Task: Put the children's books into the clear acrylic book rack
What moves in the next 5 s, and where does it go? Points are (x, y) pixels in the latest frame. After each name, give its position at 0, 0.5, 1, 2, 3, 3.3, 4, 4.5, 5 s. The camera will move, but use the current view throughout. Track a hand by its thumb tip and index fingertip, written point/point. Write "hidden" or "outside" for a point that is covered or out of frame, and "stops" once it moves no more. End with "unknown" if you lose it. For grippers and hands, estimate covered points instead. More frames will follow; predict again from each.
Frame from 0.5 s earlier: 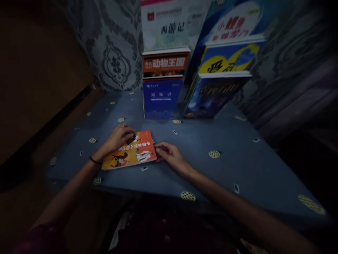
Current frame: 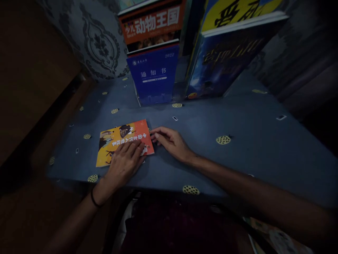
orange children's book with historical figures: (125, 143) (129, 142) (132, 142) (121, 140) (120, 138) (120, 138) (120, 142) (125, 142) (127, 145)
left hand: (145, 155)/(145, 145) (142, 151)/(146, 143) (137, 149)/(145, 141) (113, 175)/(110, 149) (117, 165)/(121, 155) (114, 163)/(121, 153) (105, 135)/(110, 131) (117, 129)/(117, 123) (115, 127)/(116, 126)
right hand: (154, 134)/(147, 134) (155, 137)/(144, 138) (156, 137)/(144, 139) (148, 131)/(141, 133) (131, 147)/(121, 149) (131, 147)/(121, 148) (122, 170)/(115, 159) (133, 132)/(138, 118) (124, 167)/(128, 143)

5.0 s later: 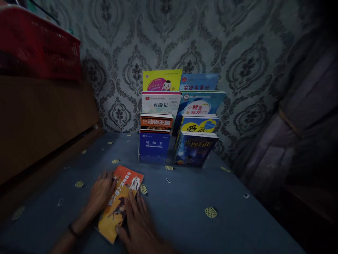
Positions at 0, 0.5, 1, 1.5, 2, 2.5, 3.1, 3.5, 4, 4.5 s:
orange children's book with historical figures: (120, 201) (124, 202) (141, 186) (136, 190) (135, 193) (133, 193) (130, 187) (142, 173) (149, 144) (156, 137)
left hand: (114, 177)/(114, 176) (120, 176)/(118, 174) (127, 175)/(128, 172) (130, 190)/(128, 185) (131, 191)/(129, 186) (131, 190)/(127, 183) (130, 192)/(127, 189) (135, 177)/(131, 172) (143, 150)/(138, 143) (147, 141)/(144, 132)
right hand: (113, 233)/(122, 199) (134, 195)/(138, 179) (155, 191)/(151, 184) (155, 200)/(150, 189) (153, 202)/(148, 188) (157, 203)/(150, 186) (158, 199)/(153, 183) (159, 181)/(160, 180) (164, 152)/(166, 153) (168, 142)/(168, 140)

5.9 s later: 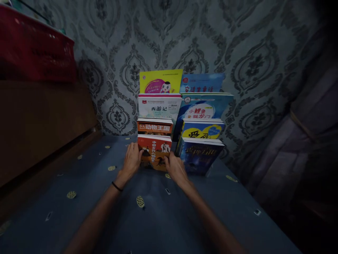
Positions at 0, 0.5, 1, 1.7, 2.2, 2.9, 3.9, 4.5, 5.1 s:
left hand: (141, 149)/(141, 149) (141, 149)/(140, 149) (140, 146)/(141, 143) (140, 145)/(141, 138) (140, 145)/(140, 137) (141, 133)/(138, 121) (138, 141)/(139, 142) (139, 140)/(138, 146) (139, 138)/(139, 145)
right hand: (166, 157)/(167, 157) (166, 158)/(166, 157) (168, 149)/(167, 147) (168, 149)/(166, 148) (167, 149)/(166, 147) (165, 138)/(170, 129) (164, 144)/(167, 142) (162, 141)/(167, 139) (163, 138)/(165, 142)

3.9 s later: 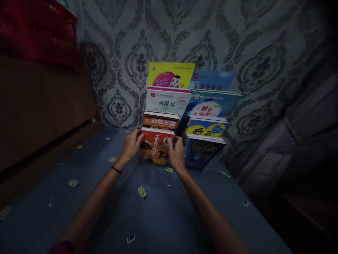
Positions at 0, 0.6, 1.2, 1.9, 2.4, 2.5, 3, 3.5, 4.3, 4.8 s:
left hand: (143, 134)/(143, 135) (144, 133)/(142, 139) (144, 132)/(143, 139) (145, 129)/(145, 130) (145, 133)/(144, 133) (145, 133)/(144, 132) (145, 134)/(144, 132) (146, 134)/(143, 130) (147, 126)/(146, 120) (142, 134)/(141, 128)
right hand: (169, 139)/(171, 137) (168, 136)/(172, 134) (169, 133)/(170, 137) (170, 134)/(173, 133) (172, 142)/(173, 137) (171, 143)/(173, 138) (172, 144)/(173, 138) (172, 142)/(174, 135) (173, 133)/(175, 124) (170, 141)/(175, 130)

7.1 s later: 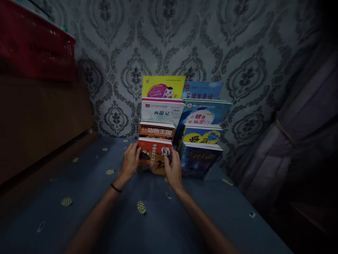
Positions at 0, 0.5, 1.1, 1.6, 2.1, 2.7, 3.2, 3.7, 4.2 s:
left hand: (139, 147)/(142, 145) (139, 147)/(142, 144) (139, 147)/(142, 143) (140, 147)/(142, 143) (144, 148)/(140, 139) (144, 157)/(138, 143) (142, 159)/(139, 146) stops
right hand: (166, 156)/(168, 145) (167, 157)/(168, 147) (166, 159)/(166, 149) (154, 165)/(151, 160) (155, 165)/(151, 160) (160, 161)/(158, 160) (165, 158)/(164, 162) (166, 158)/(167, 155) (168, 158)/(165, 156)

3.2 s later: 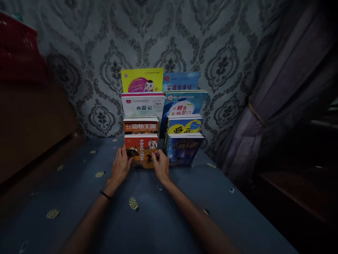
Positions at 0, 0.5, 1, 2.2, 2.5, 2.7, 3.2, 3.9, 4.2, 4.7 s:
left hand: (131, 156)/(127, 144) (132, 156)/(128, 145) (131, 156)/(128, 143) (130, 156)/(129, 146) (130, 152)/(125, 139) (129, 151)/(125, 139) (128, 148)/(124, 134) (126, 141)/(126, 135) (126, 140)/(126, 134) (124, 128)/(123, 117)
right hand: (153, 153)/(152, 157) (154, 152)/(155, 149) (156, 151)/(153, 150) (155, 152)/(153, 151) (154, 153)/(154, 151) (154, 153)/(154, 151) (155, 150)/(155, 143) (155, 149)/(153, 143) (152, 153)/(152, 145) (141, 155)/(139, 148)

